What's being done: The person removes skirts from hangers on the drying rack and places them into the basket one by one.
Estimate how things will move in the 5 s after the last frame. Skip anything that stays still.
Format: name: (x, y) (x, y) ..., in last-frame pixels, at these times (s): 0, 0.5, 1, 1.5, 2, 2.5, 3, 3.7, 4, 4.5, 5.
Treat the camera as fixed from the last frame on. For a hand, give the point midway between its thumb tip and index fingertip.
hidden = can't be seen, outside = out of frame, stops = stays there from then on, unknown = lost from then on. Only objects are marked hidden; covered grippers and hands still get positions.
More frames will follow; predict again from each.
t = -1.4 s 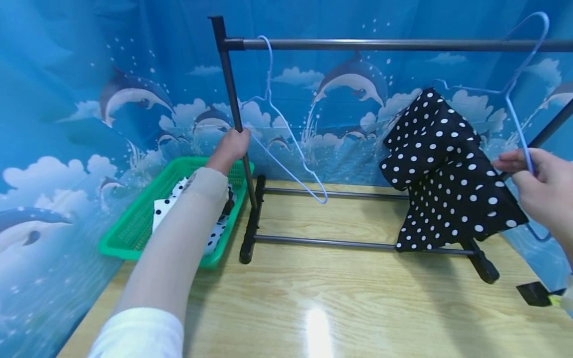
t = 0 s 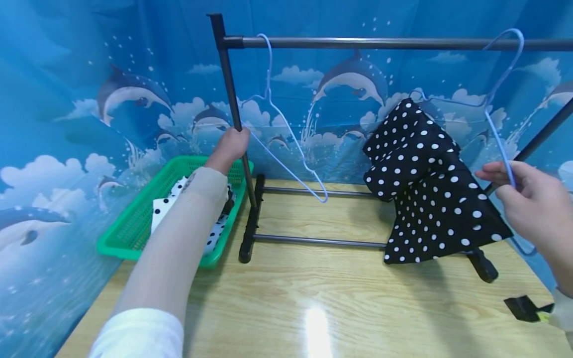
black polka-dot skirt: (428, 186) (421, 188) (417, 190) (408, 190) (401, 191) (395, 192) (387, 193) (388, 192) (386, 191) (383, 190) (382, 187)
light blue wire hanger: (492, 134) (481, 136) (474, 139) (463, 140) (452, 140) (443, 139) (437, 139) (438, 139) (436, 138) (437, 135) (438, 131)
left hand: (243, 133) (244, 133) (243, 133) (243, 134) (244, 135) (246, 141) (244, 162) (271, 189) (283, 216) (310, 215) (331, 202)
right hand: (494, 172) (483, 176) (479, 179) (467, 180) (459, 180) (454, 181) (446, 182) stops

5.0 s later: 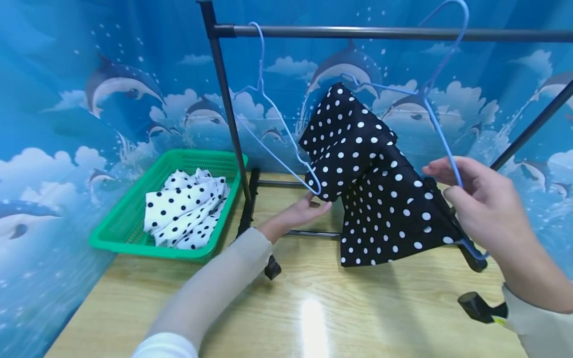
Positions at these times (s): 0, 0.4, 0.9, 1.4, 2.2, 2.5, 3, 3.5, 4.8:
black polka-dot skirt: (374, 180) (370, 179) (365, 180) (359, 183) (371, 188) (374, 191) (381, 194) (379, 193) (367, 202)
light blue wire hanger: (430, 123) (425, 122) (425, 122) (424, 121) (435, 130) (436, 132) (435, 134) (431, 135) (424, 142)
left hand: (325, 195) (338, 191) (326, 182) (326, 187) (311, 174) (316, 183) (333, 195) (337, 193) (321, 196)
right hand: (439, 173) (432, 172) (432, 179) (431, 179) (442, 176) (443, 177) (444, 178) (440, 179) (436, 185)

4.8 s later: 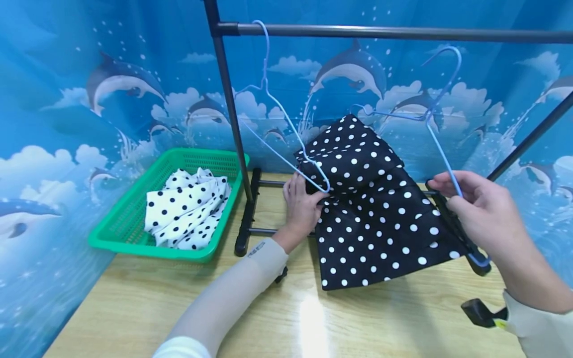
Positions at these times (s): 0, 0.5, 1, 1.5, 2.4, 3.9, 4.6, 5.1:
black polka-dot skirt: (371, 204) (368, 203) (374, 212) (372, 219) (368, 219) (356, 212) (352, 208) (347, 206)
light blue wire hanger: (430, 143) (429, 146) (422, 151) (415, 155) (420, 154) stops
left hand: (324, 197) (321, 193) (330, 203) (334, 200) (318, 203) (297, 199) (291, 196) (285, 194)
right hand: (441, 187) (441, 188) (438, 192) (433, 195) (434, 193) stops

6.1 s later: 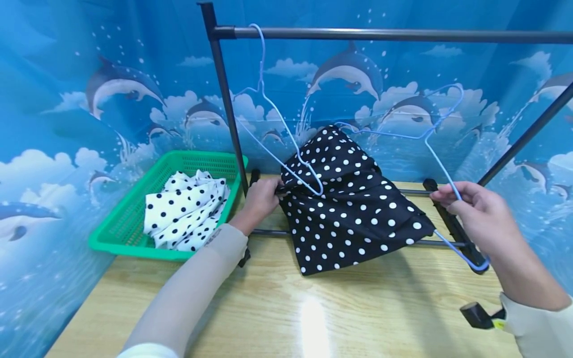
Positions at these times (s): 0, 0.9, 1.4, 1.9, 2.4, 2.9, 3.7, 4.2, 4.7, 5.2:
light blue wire hanger: (426, 156) (430, 158) (431, 159) (433, 158) (435, 158) (436, 159) stops
left hand: (280, 191) (279, 189) (279, 188) (279, 188) (275, 189) (270, 189) (270, 189) stops
right hand: (442, 195) (445, 193) (447, 193) (447, 194) (448, 195) (450, 196) (453, 197) stops

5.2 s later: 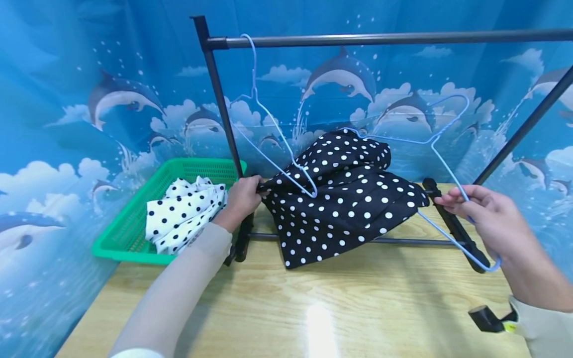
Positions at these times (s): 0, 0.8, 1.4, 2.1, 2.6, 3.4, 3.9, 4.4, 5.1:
black polka-dot skirt: (337, 199) (330, 199) (329, 199) (327, 201) (330, 201) (323, 200) (318, 197) (294, 205) (267, 207)
light blue wire hanger: (432, 159) (427, 161) (431, 162) (437, 168) (441, 168) (439, 173) (439, 174) (483, 181) (461, 177)
left hand: (264, 190) (256, 190) (253, 189) (252, 187) (255, 182) (250, 175) (244, 166) (226, 158) (213, 147)
right hand: (450, 195) (446, 196) (449, 196) (449, 202) (454, 199) (450, 201) (449, 203) (465, 202) (456, 203)

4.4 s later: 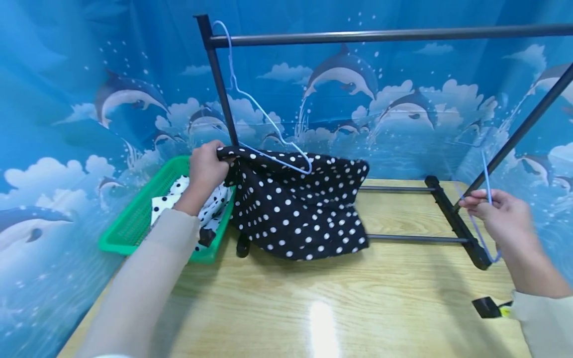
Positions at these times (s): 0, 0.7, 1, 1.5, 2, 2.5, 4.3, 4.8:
black polka-dot skirt: (295, 202) (269, 203) (264, 201) (249, 192) (224, 186) (208, 172) hidden (146, 150)
light blue wire hanger: (484, 177) (462, 174) (456, 172) (440, 166) (430, 161) (419, 156) (373, 148) (354, 136)
left hand: (228, 156) (216, 144) (210, 138) (197, 123) (175, 112) (148, 94) unknown
right hand: (466, 199) (457, 200) (452, 199) (439, 196) (431, 194) (421, 189) (377, 182) (355, 170)

